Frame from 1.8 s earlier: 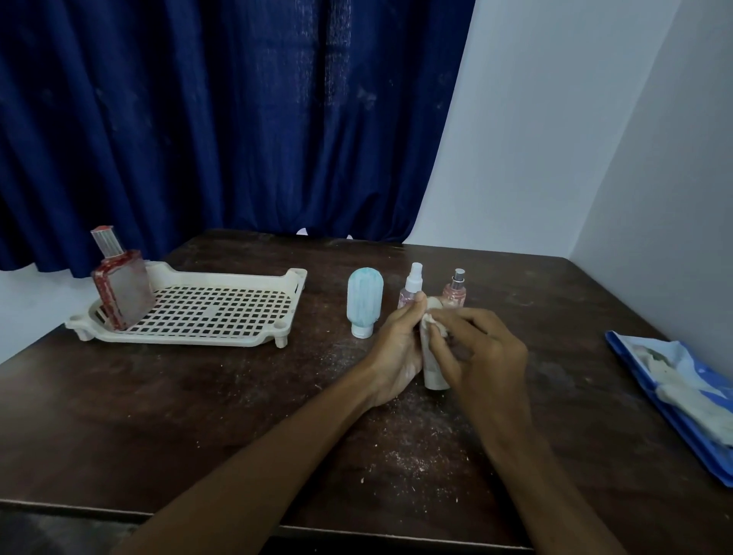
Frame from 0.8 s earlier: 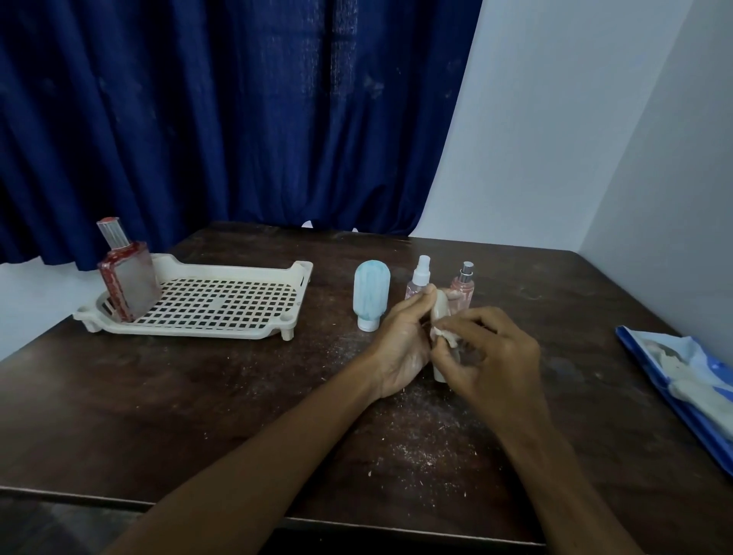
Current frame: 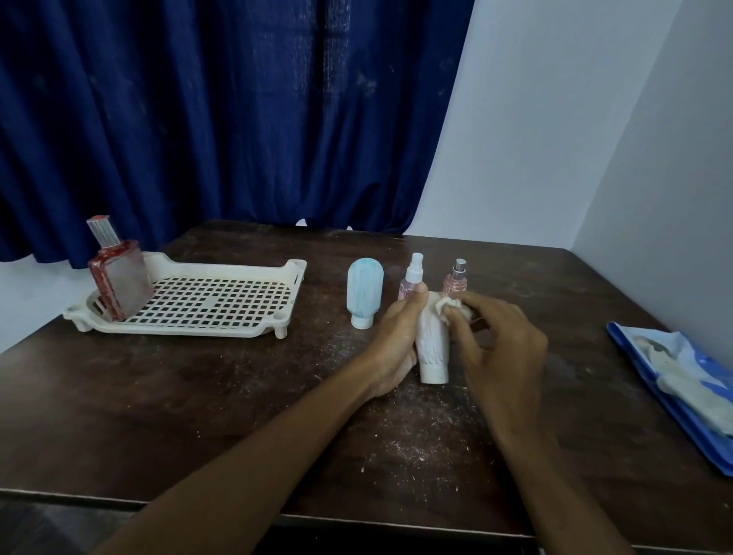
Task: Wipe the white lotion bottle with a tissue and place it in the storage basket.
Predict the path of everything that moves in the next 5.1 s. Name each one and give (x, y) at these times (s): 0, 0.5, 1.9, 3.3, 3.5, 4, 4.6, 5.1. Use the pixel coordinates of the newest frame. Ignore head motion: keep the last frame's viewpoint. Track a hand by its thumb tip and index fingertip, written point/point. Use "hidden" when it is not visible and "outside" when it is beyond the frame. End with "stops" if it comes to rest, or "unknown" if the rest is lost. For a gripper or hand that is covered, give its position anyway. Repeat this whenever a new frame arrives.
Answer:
crumpled white tissue: (451, 307) (445, 312) (446, 317) (430, 328) (441, 321) (473, 322) (452, 332) (451, 349)
right hand: (452, 309)/(456, 294) (449, 322)/(450, 302) (448, 322)/(449, 304) (436, 339)/(433, 321) (444, 329)/(442, 313) (471, 321)/(473, 308) (450, 334)/(450, 316) (444, 349)/(444, 338)

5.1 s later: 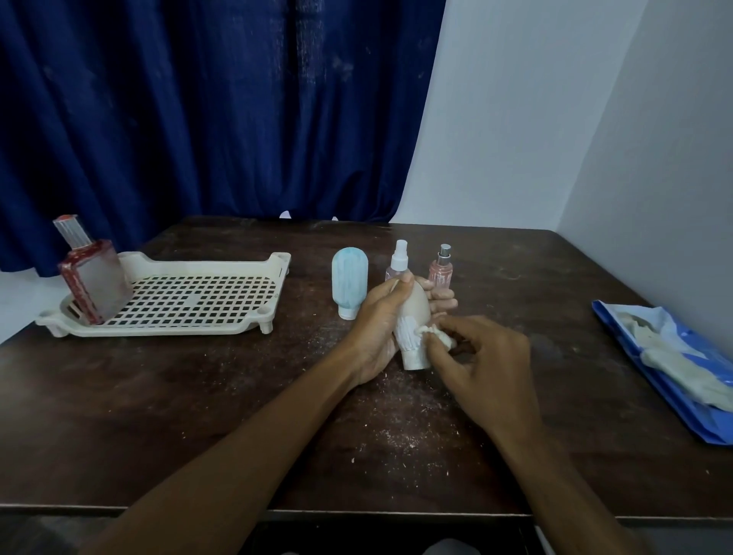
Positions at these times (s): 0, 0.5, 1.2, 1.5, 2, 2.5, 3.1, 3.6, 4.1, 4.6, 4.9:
crumpled white tissue: (439, 335) (441, 334) (434, 345) (440, 339) (427, 352) (441, 350) (443, 353) (428, 349) (440, 334) (437, 340) (437, 332)
right hand: (431, 336)/(431, 325) (436, 331)/(436, 319) (426, 345)/(424, 335) (435, 338)/(433, 330) (420, 355)/(419, 341) (431, 353)/(431, 339) (432, 357)/(432, 342) (424, 355)/(421, 337) (435, 337)/(435, 320) (431, 344)/(431, 329) (430, 335)/(431, 319)

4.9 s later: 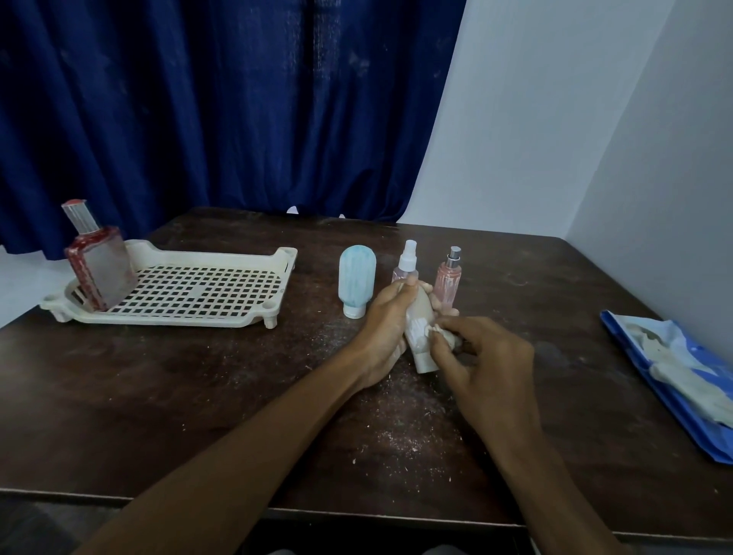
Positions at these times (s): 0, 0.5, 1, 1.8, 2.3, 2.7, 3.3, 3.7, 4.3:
left hand: (415, 276)/(435, 289) (422, 279)/(440, 295) stops

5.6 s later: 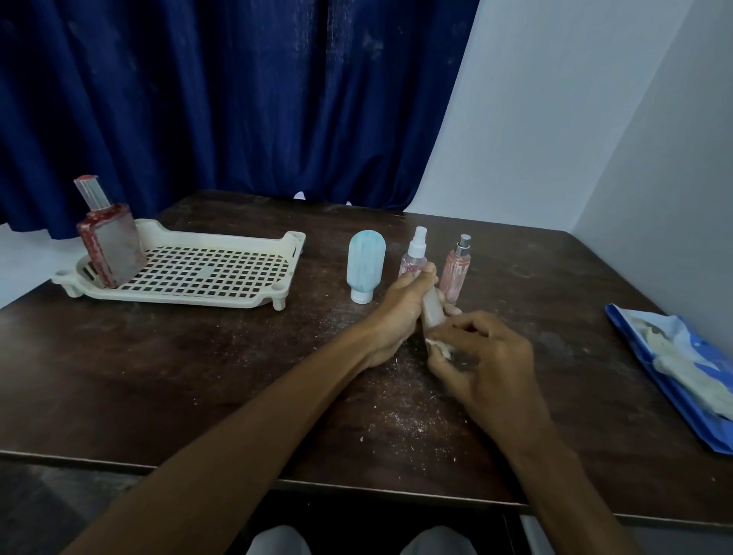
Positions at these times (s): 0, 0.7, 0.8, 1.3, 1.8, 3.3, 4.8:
white lotion bottle: (433, 317) (432, 312) (433, 311) (450, 315) (451, 313) (429, 319) (309, 247)
crumpled white tissue: (440, 347) (477, 325) (476, 324) (483, 302) (484, 306) (454, 290) (455, 348)
left hand: (434, 263)/(445, 283) (428, 263)/(446, 274) (430, 265)/(447, 275) (448, 274)/(472, 273) (454, 275)/(474, 274) (429, 276)/(464, 269) (329, 250)/(297, 205)
right hand: (437, 349)/(432, 329) (471, 321)/(469, 308) (470, 320)/(468, 306) (479, 296)/(477, 288) (477, 302)/(482, 286) (452, 285)/(452, 272) (451, 355)/(449, 339)

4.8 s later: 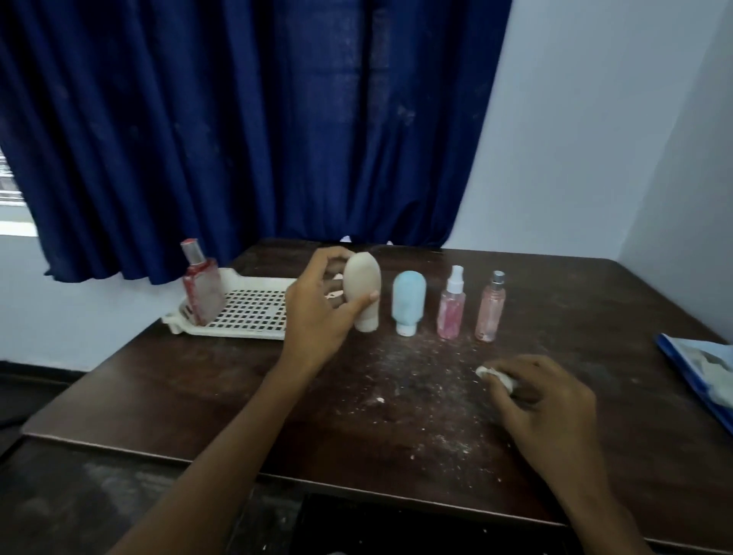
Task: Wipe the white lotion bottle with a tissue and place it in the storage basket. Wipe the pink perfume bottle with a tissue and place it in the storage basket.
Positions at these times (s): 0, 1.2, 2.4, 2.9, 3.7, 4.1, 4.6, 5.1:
white lotion bottle: (363, 291) (226, 292) stops
crumpled white tissue: (495, 377) (493, 379) (527, 368) (532, 368) (523, 354) (511, 357) (505, 341) (497, 335)
slim pink perfume bottle with silver top: (490, 309) (490, 309) (490, 309) (502, 318) (489, 368) (490, 370) (482, 366) (485, 368)
left hand: (379, 292)/(352, 256) (238, 287)/(204, 284) (499, 279)/(506, 251) (514, 283)/(512, 270) (490, 313)/(508, 318) (494, 315)/(512, 324) stops
right hand: (491, 383)/(488, 368) (487, 376)/(487, 365) (525, 361)/(520, 361) (531, 360)/(527, 361) (524, 352)/(522, 342) (507, 357)/(506, 344) (509, 343)/(504, 327) (504, 345)/(501, 326)

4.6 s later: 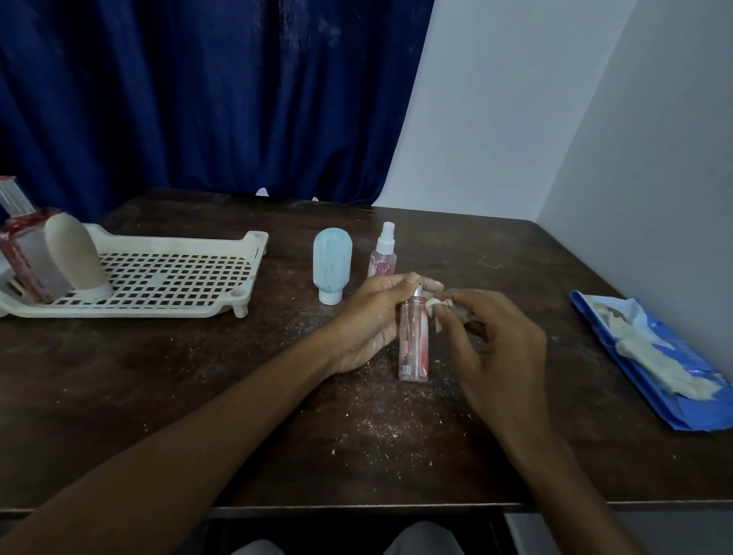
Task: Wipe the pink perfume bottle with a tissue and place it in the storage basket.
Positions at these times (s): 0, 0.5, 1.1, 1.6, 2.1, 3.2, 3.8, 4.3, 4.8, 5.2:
crumpled white tissue: (439, 307) (430, 301) (425, 325) (423, 324) (415, 335) (421, 362) (431, 361) (421, 344) (418, 348) (433, 336)
slim pink perfume bottle with silver top: (413, 335) (417, 337) (414, 335) (411, 330) (406, 326) (406, 324) (409, 319) (404, 319) (402, 319) (409, 323)
left hand: (417, 278)/(442, 291) (422, 278)/(441, 291) (418, 274)/(434, 285) (413, 274)/(430, 284) (410, 271)/(426, 280) (408, 273)/(421, 281) (409, 266)/(418, 275) (407, 266)/(413, 282) (407, 267)/(410, 284) (405, 267)/(418, 281)
right hand: (444, 309)/(438, 292) (437, 311)/(435, 290) (431, 335)/(426, 313) (430, 327)/(423, 316) (418, 336)/(411, 328) (420, 366)/(411, 355) (423, 362)/(420, 349) (419, 350)/(413, 334) (415, 352)/(409, 336) (433, 338)/(423, 327)

